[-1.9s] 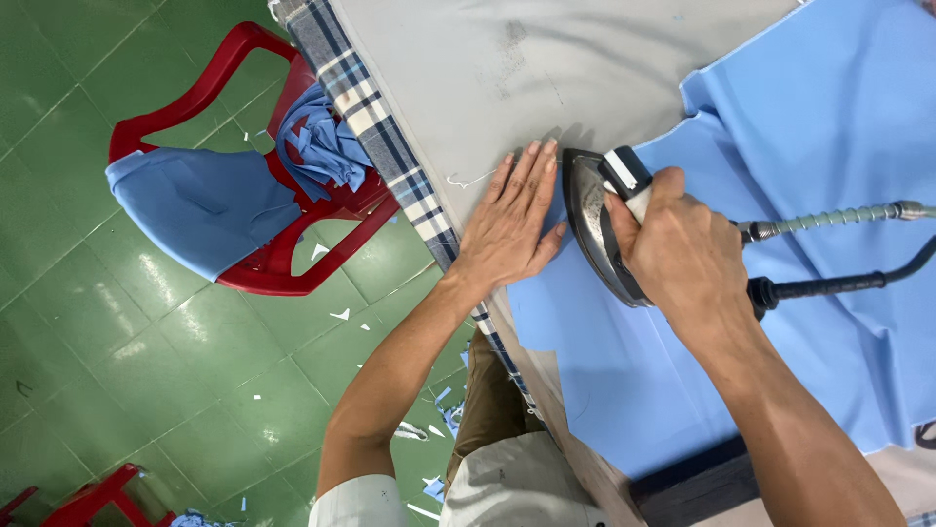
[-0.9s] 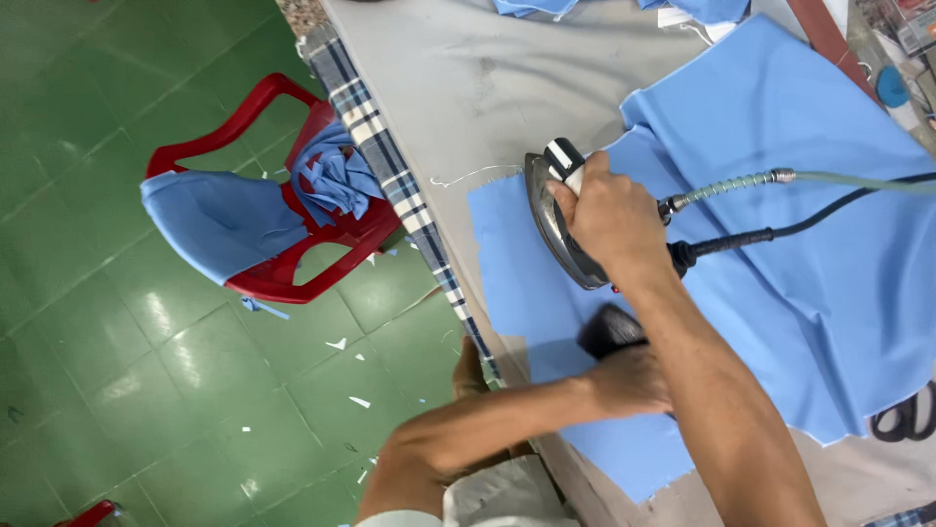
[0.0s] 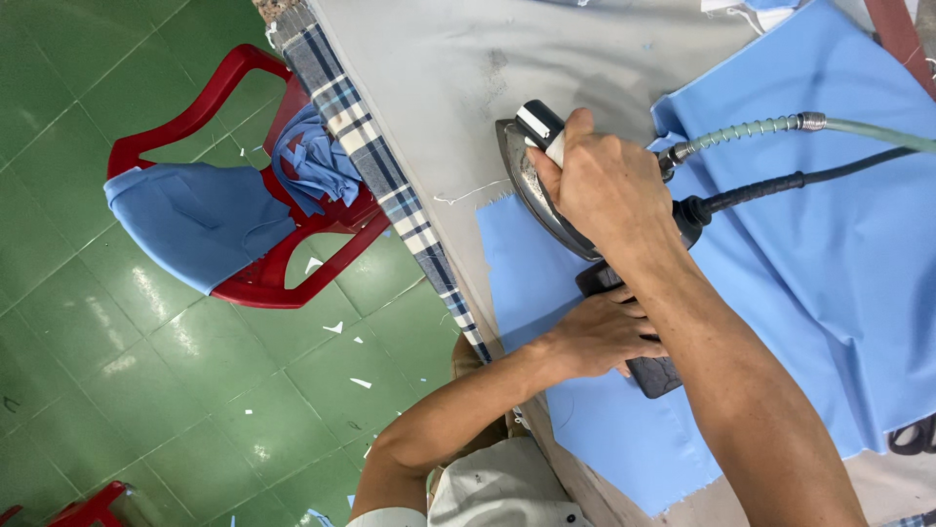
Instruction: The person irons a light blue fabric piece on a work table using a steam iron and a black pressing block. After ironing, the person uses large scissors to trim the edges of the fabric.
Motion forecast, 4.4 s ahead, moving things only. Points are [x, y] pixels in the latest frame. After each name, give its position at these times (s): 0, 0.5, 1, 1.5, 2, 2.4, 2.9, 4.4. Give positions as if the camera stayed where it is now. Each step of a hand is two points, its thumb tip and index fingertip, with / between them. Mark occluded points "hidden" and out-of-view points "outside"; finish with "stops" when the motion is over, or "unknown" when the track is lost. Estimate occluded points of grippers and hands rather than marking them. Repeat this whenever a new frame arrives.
steam iron: [582, 190] [564, 164] [548, 143] [538, 127] [541, 93] [806, 267] [667, 364] [740, 494]
black pressing block: [630, 329] [616, 303] [615, 299] [616, 299] [613, 294] [577, 199] [569, 198] [634, 307]
left hand: [630, 375]/[663, 353] [620, 345]/[638, 326] [623, 350]/[650, 320] [623, 351]/[658, 320] [622, 314]/[656, 313] [554, 243]/[610, 203] [532, 234]/[600, 203] [581, 320]/[649, 295]
right hand: [535, 154]/[582, 148] [513, 139]/[562, 112] [504, 111]/[545, 86] [493, 99]/[534, 65] [492, 69]/[535, 24] [754, 253]/[829, 226] [619, 351]/[652, 336] [703, 472]/[726, 448]

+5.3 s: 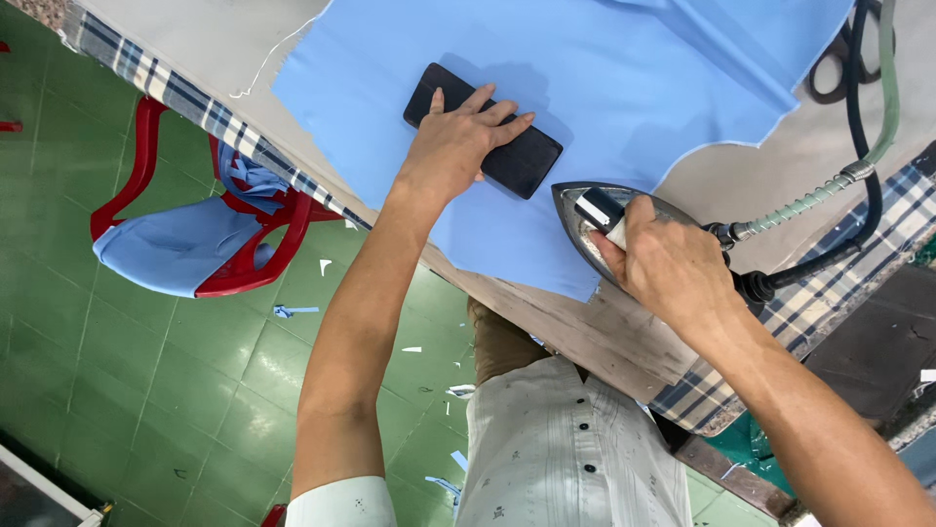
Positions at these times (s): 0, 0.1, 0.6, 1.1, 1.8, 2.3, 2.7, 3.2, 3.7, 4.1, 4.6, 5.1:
steam iron: [643, 244] [649, 249] [685, 283] [778, 332] [764, 321] [768, 305] [594, 120] [574, 102] [771, 255] [799, 306] [743, 244] [474, 39]
black pressing block: [483, 130] [488, 133] [527, 157] [584, 204] [584, 209] [565, 54] [409, 4] [406, 29] [583, 154] [656, 200] [415, 36] outside
left hand: [472, 171]/[527, 115] [476, 175]/[533, 117] [509, 198]/[573, 147] [561, 235]/[631, 191] [567, 242]/[631, 193] [577, 99]/[611, 48] [419, 59]/outside [396, 77]/[448, 11] [563, 192]/[631, 138] [625, 230]/[701, 188] [408, 87]/[451, 10] [321, 40]/outside
right hand: [593, 237]/[646, 234] [599, 241]/[651, 238] [638, 272]/[686, 272] [761, 363]/[820, 322] [769, 292]/[813, 266] [772, 274]/[822, 267] [554, 109]/[605, 106] [515, 107]/[546, 94] [738, 230]/[761, 227] [800, 267]/[829, 277] [725, 220]/[775, 197] [414, 51]/[450, 37]

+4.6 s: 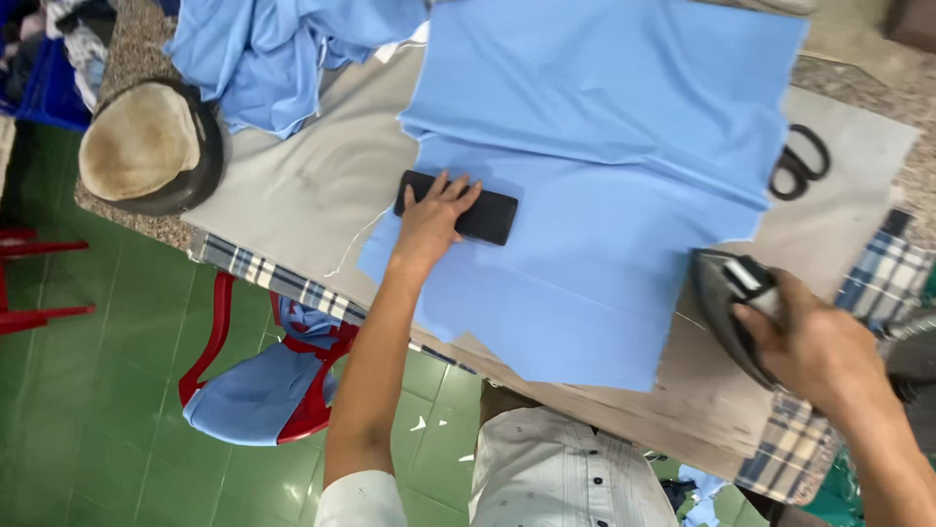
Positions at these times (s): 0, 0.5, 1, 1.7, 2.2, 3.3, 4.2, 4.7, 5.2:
steam iron: [760, 322] [511, 212] [559, 231] [662, 274] [776, 330] [805, 358] [509, 266] [562, 331] [714, 401]
black pressing block: [456, 206] [385, 191] [419, 199] [504, 234] [577, 268] [584, 253] [397, 213] [465, 252] [563, 318]
left hand: [455, 241]/[481, 185] [388, 223]/[408, 170] [418, 233]/[445, 182] [495, 268]/[529, 212] [562, 299]/[605, 245] [572, 286]/[616, 233] [416, 239]/[416, 195] [475, 280]/[487, 239] [566, 346]/[589, 311]
right hand: [739, 307]/[772, 280] [469, 227]/[492, 212] [520, 252]/[534, 236] [614, 289]/[637, 273] [736, 325]/[771, 323] [821, 388]/[851, 337] [462, 283]/[491, 264] [516, 359]/[538, 336] [684, 414]/[723, 400]

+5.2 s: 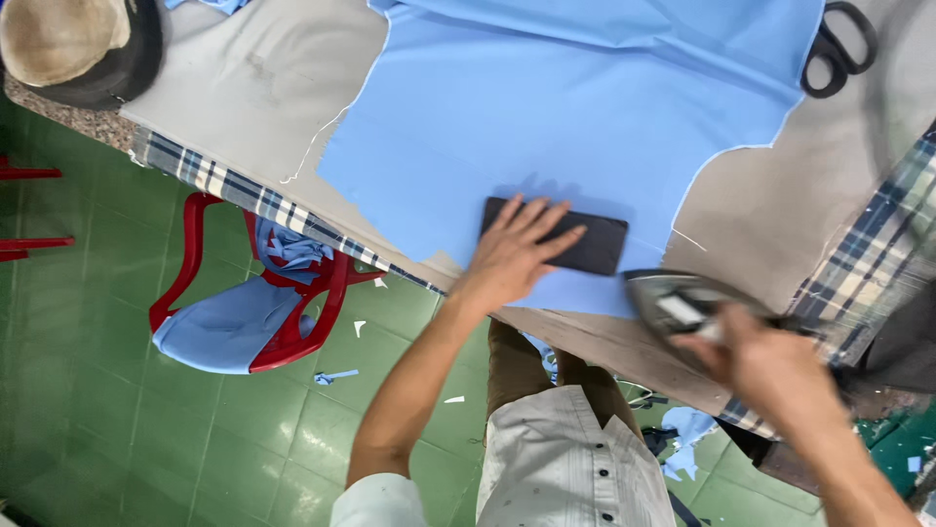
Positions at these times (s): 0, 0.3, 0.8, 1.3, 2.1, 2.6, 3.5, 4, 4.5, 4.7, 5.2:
steam iron: [717, 329] [792, 312] [797, 319] [768, 324] [611, 268] [641, 274] [753, 308] [805, 298] [798, 295] stops
black pressing block: [554, 236] [608, 292] [587, 282] [474, 166] [531, 187] [538, 190] [624, 233] [628, 226] [626, 225] [554, 199] [489, 166]
left hand: [556, 268]/[584, 227] [599, 321]/[639, 290] [582, 308]/[623, 276] [469, 201]/[506, 164] [517, 221]/[561, 195] [521, 222]/[567, 196] [606, 266]/[650, 235] [622, 257]/[666, 223] [618, 261]/[661, 224] [549, 232]/[594, 202] [493, 204]/[526, 167]
right hand: [680, 343]/[726, 330] [805, 328]/[862, 291] [761, 387]/[854, 343] [778, 292]/[820, 282] [638, 228]/[647, 264] [669, 236]/[673, 273] [768, 266]/[785, 300] [741, 343]/[830, 324] [745, 340]/[828, 324] [742, 342]/[828, 324] [738, 346]/[832, 326]

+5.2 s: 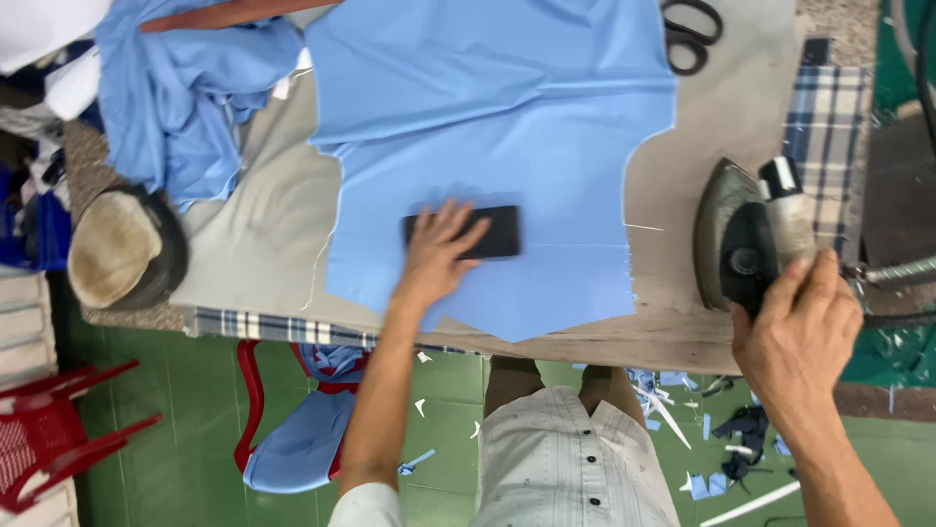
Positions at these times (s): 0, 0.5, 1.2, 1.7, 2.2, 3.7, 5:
steam iron: [758, 242] [768, 228] [393, 260] [331, 289] [485, 292] [724, 187] [769, 196]
black pressing block: [462, 233] [575, 249] [243, 286] [231, 289] [371, 257] [369, 247] [590, 140]
left hand: [479, 261]/[491, 222] [589, 273]/[604, 233] [285, 281]/[244, 266] [273, 281]/[238, 268] [405, 270]/[391, 230] [406, 242]/[368, 222] [604, 244]/[608, 221]
right hand: [738, 305]/[801, 259] [795, 218]/[798, 211] [369, 258]/[398, 230] [304, 297]/[334, 270] [477, 331]/[473, 290] [696, 176]/[737, 149] [742, 173]/[781, 166]

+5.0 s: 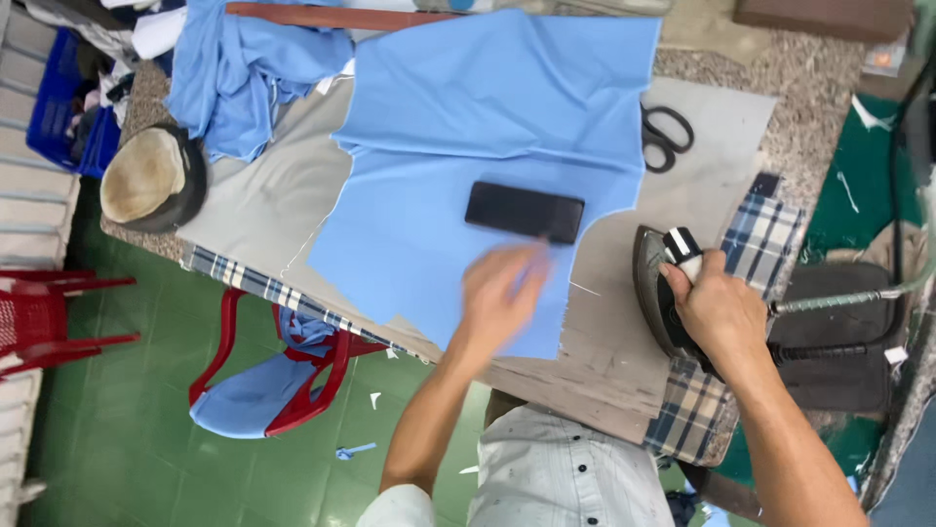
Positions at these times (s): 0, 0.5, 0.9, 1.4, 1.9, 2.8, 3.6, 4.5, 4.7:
steam iron: [684, 296] [687, 297] [694, 293] [641, 270] [328, 272] [258, 259] [345, 210] [484, 316] [564, 346]
black pressing block: [525, 212] [525, 212] [533, 193] [497, 337] [449, 294] [434, 243] [275, 225] [373, 268] [437, 292]
left hand: [525, 295]/[532, 277] [518, 297]/[520, 266] [525, 230]/[533, 185] [516, 361]/[521, 315] [470, 291]/[467, 285] [442, 252]/[450, 242] [293, 232]/[310, 212] [393, 294]/[404, 252] [453, 314]/[466, 276]
right hand: [664, 270]/[703, 274] [677, 273]/[714, 253] [745, 367]/[728, 303] [613, 248]/[641, 222] [294, 265]/[325, 245] [228, 262]/[250, 243] [327, 216]/[343, 185] [457, 356]/[471, 327] [535, 388]/[550, 357]

